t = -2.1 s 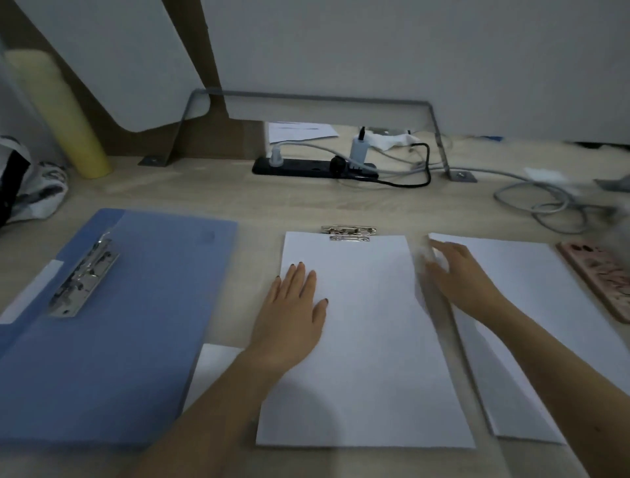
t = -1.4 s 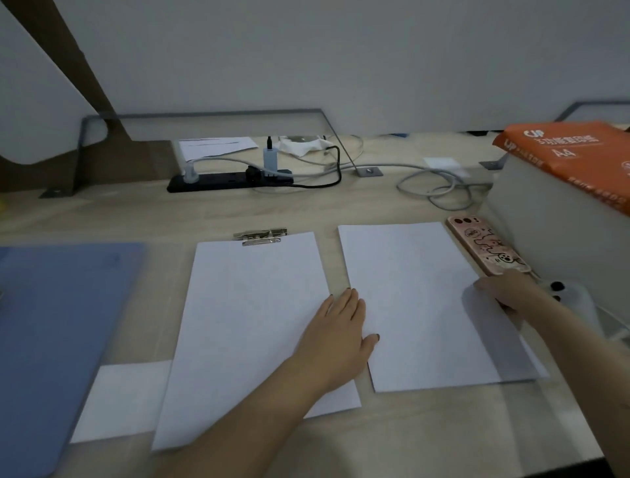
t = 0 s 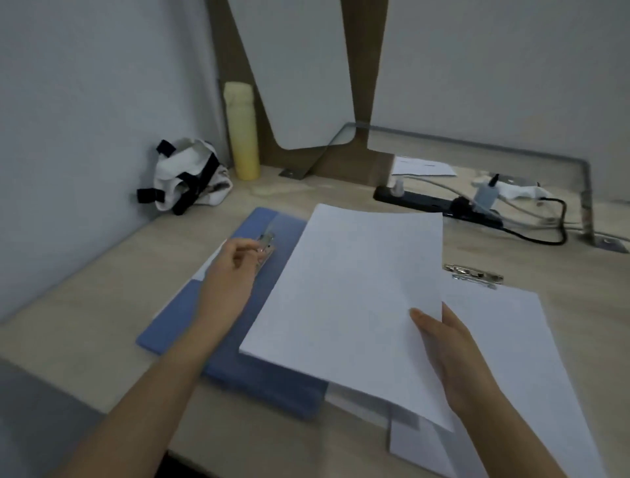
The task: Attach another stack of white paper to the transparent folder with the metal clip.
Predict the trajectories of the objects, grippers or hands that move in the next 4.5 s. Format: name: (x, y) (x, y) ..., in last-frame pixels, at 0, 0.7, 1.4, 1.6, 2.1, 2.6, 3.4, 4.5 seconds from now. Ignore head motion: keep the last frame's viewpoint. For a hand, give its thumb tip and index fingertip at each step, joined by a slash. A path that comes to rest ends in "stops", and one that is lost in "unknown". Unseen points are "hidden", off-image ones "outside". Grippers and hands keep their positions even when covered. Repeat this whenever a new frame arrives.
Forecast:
stack of white paper: (356, 301) (310, 302) (310, 304) (311, 305) (312, 307) (314, 306) (310, 308) (501, 370)
transparent folder with metal side clip: (258, 306) (279, 311) (276, 311) (276, 311) (276, 311) (278, 312) (277, 308) (501, 368)
left hand: (252, 248)/(263, 245) (259, 235)/(264, 240) (250, 233)/(261, 244) (246, 234)/(255, 255) (242, 234)/(252, 282) (246, 271)/(252, 281) (242, 270)/(257, 279) (453, 359)/(426, 319)
right hand: (411, 311)/(402, 290) (359, 306)/(361, 287) (358, 311)/(358, 294) (358, 311)/(359, 294) (358, 312)/(357, 295) (359, 311)/(360, 291) (357, 320)/(376, 291) (587, 392)/(570, 392)

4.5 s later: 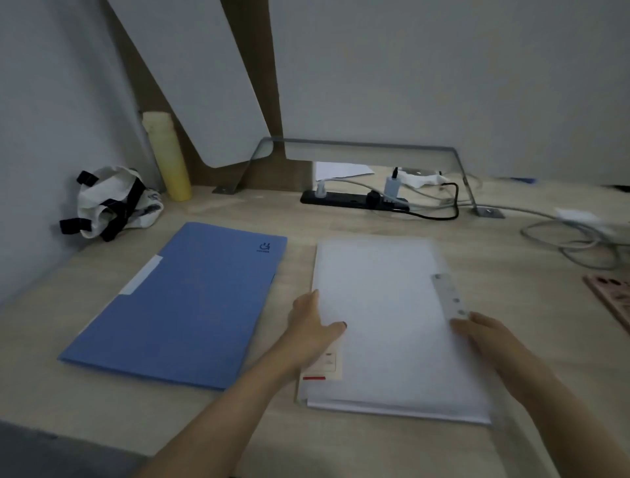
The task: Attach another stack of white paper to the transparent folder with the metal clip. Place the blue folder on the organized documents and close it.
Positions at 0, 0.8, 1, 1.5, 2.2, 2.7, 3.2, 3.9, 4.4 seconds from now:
transparent folder with metal side clip: (394, 320) (385, 314) (385, 314) (385, 314) (385, 314) (385, 314) (392, 412) (378, 70) hidden
blue folder: (192, 301) (192, 301) (191, 302) (193, 309) (316, 264) (386, 317) (391, 317) (366, 211) (348, 230)
left hand: (346, 317)/(329, 291) (166, 290)/(150, 270) (132, 302)/(110, 291) (131, 309)/(141, 320) (251, 259)/(253, 268) (332, 313)/(327, 309) (345, 304)/(351, 311) (298, 265)/(277, 230) (291, 264)/(274, 256)
right hand: (450, 323)/(443, 327) (289, 300)/(299, 278) (249, 315)/(238, 314) (242, 309)/(239, 303) (374, 267)/(370, 267) (442, 320)/(440, 327) (447, 326)/(443, 329) (420, 250)/(421, 231) (400, 259)/(400, 250)

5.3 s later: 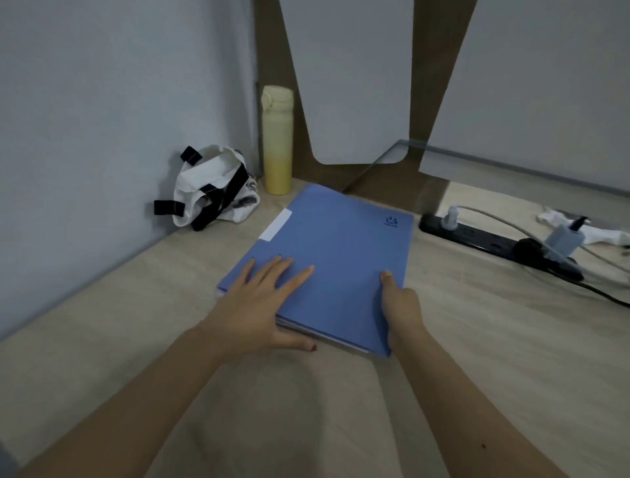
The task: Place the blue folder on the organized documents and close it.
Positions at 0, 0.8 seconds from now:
blue folder: (330, 261) (321, 243)
left hand: (316, 342)/(314, 260) (296, 304)/(306, 243)
right hand: (384, 268)/(376, 289) (369, 251)/(378, 291)

